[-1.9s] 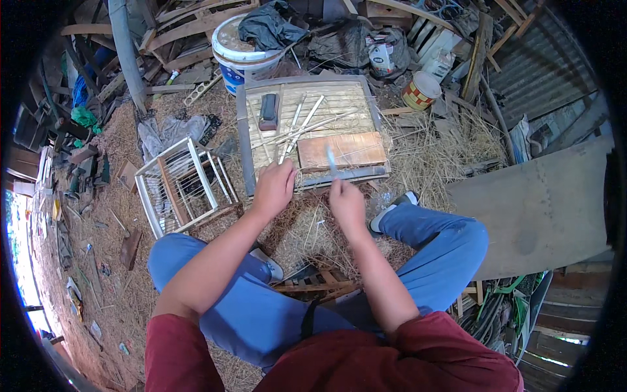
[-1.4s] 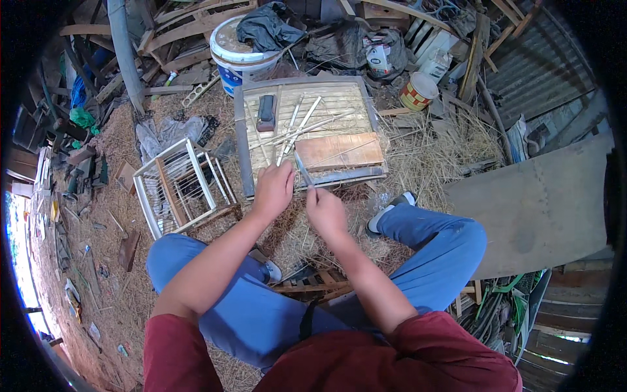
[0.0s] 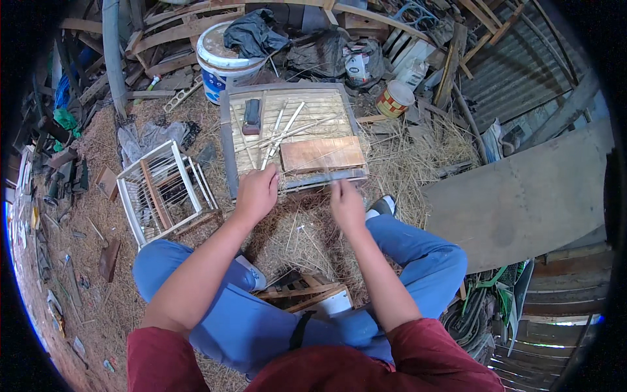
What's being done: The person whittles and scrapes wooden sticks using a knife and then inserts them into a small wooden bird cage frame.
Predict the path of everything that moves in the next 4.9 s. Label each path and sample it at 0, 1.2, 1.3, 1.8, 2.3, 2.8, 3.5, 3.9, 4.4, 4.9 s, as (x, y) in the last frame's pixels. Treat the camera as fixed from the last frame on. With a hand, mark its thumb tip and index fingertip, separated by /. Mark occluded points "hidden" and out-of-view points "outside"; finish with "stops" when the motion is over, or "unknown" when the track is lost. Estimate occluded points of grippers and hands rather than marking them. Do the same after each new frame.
knife with black handle: (330, 172) (313, 177) (312, 176) (330, 168) (350, 164) (345, 171) (327, 175) (350, 166) (365, 166) (348, 169)
right hand: (338, 181)/(339, 187) (317, 189)/(325, 195) (317, 188)/(326, 194) (329, 182)/(338, 189) (349, 176)/(356, 185) (350, 178)/(356, 187) (334, 182)/(343, 192) (351, 177)/(358, 186) (367, 175)/(370, 183) (353, 178)/(358, 188)

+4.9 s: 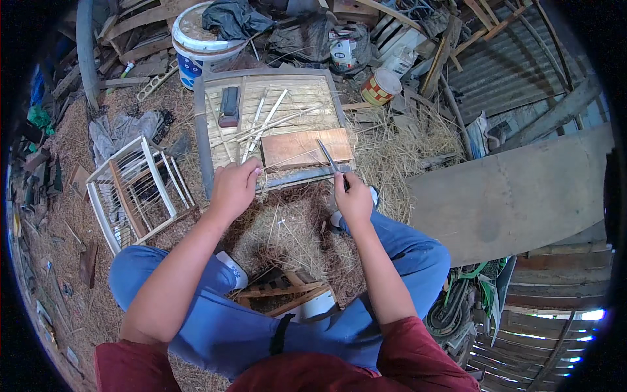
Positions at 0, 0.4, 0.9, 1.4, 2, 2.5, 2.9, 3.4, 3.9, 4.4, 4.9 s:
knife with black handle: (332, 164) (325, 165) (313, 170) (297, 177) (298, 177) (308, 170) (302, 172) (302, 176) (289, 182) (309, 175) (319, 168)
right hand: (338, 174)/(343, 183) (332, 176)/(338, 185) (321, 180)/(328, 189) (305, 186)/(314, 196) (303, 188)/(313, 196) (310, 183)/(321, 192) (311, 183)/(322, 192) (317, 183)/(326, 191) (305, 187)/(315, 194) (324, 181)/(333, 189) (324, 180)/(331, 189)

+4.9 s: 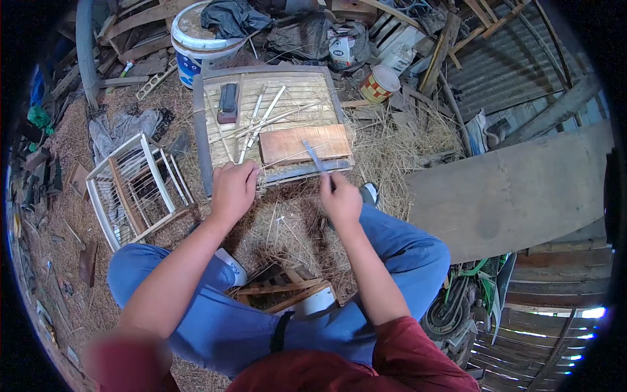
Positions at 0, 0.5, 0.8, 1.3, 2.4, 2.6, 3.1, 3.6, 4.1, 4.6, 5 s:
knife with black handle: (318, 164) (311, 165) (317, 165) (334, 161) (311, 169) (326, 161) (330, 160) (320, 163) (303, 171) (293, 181) (319, 161)
right hand: (324, 176)/(330, 185) (313, 177)/(323, 187) (317, 178)/(326, 187) (333, 174)/(340, 185) (318, 177)/(326, 187) (320, 176)/(328, 185) (326, 172)/(334, 182) (323, 174)/(330, 181) (315, 177)/(324, 185) (312, 181)/(321, 188) (316, 176)/(324, 184)

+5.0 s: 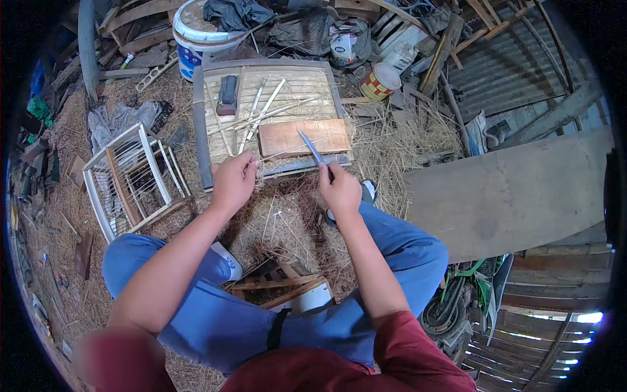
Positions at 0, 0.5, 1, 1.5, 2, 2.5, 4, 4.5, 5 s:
knife with black handle: (315, 155) (334, 152) (296, 166) (294, 170) (282, 169) (293, 168) (324, 151) (343, 147) (384, 117)
thin wooden stick: (293, 148) (293, 148) (291, 149) (291, 149) (289, 149) (291, 149) (291, 148) (295, 147) (313, 114)
left hand: (255, 163)/(252, 167) (255, 163)/(252, 167) (254, 164)/(252, 166) (255, 164)/(253, 166) (254, 164)/(254, 166) (256, 163)/(254, 166) (255, 164)/(253, 167) (256, 163)/(252, 166) (263, 148)/(263, 151)
right hand: (313, 171)/(321, 178) (332, 165)/(339, 173) (308, 172)/(317, 180) (313, 171)/(321, 178) (301, 173)/(311, 180) (307, 174)/(318, 180) (335, 158)/(343, 167) (342, 155)/(349, 163) (377, 121)/(372, 137)

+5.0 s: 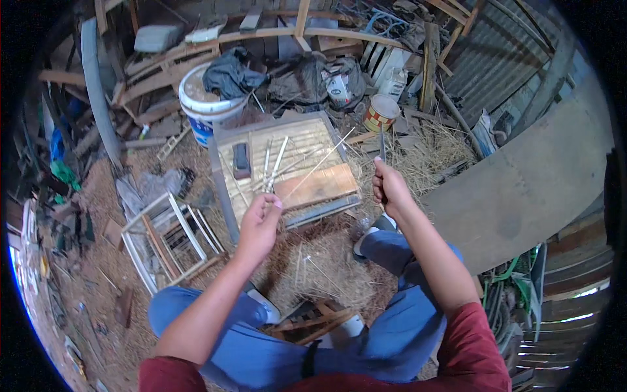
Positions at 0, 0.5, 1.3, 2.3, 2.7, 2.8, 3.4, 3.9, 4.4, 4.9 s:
knife with black handle: (382, 152) (384, 96) (316, 76) (370, 78) (365, 79) (364, 79) (340, 88) (312, 152) (332, 126) (344, 109)
thin wooden stick: (316, 167) (321, 120) (310, 98) (327, 99) (340, 96) (341, 95) (331, 106) (309, 161) (323, 145) (347, 119)
left hand: (279, 203)/(280, 206) (278, 177)/(280, 178) (260, 156)/(268, 152) (247, 138)/(246, 134) (280, 130)/(278, 126) (280, 130)/(279, 129) (288, 150)/(284, 149) (269, 161)/(264, 163) (277, 166)/(276, 166) (303, 174)/(309, 180)
right hand: (377, 157)/(376, 174) (370, 100)/(365, 107) (306, 101)/(296, 109) (354, 85)/(342, 88) (349, 89)/(336, 92) (349, 89)/(335, 93) (325, 104)/(318, 112) (303, 154)/(299, 163) (320, 139)/(316, 147) (334, 128)/(326, 138)

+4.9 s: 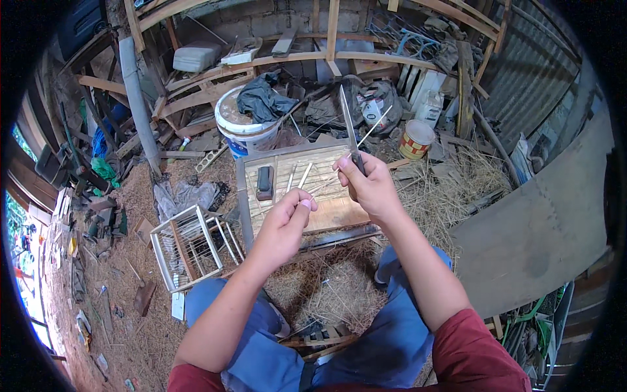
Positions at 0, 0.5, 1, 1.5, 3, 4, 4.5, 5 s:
knife with black handle: (352, 139) (333, 162) (323, 165) (344, 137) (301, 180) (299, 180) stops
thin wooden stick: (354, 150) (337, 134) (328, 129) (345, 128) (330, 134) stops
left hand: (307, 203)/(314, 209) (303, 192)/(310, 199) (294, 190)/(302, 199) (298, 192)/(305, 198) (291, 193)/(296, 199) (287, 191)/(294, 197) (287, 189)/(293, 195) (289, 194)/(295, 203)
right hand: (341, 159)/(334, 169) (337, 174)/(338, 169) (330, 181)/(333, 175) (357, 161)/(352, 160) (319, 185)/(322, 187) (314, 185)/(320, 191) (314, 187)/(319, 192) (315, 190)/(322, 196)

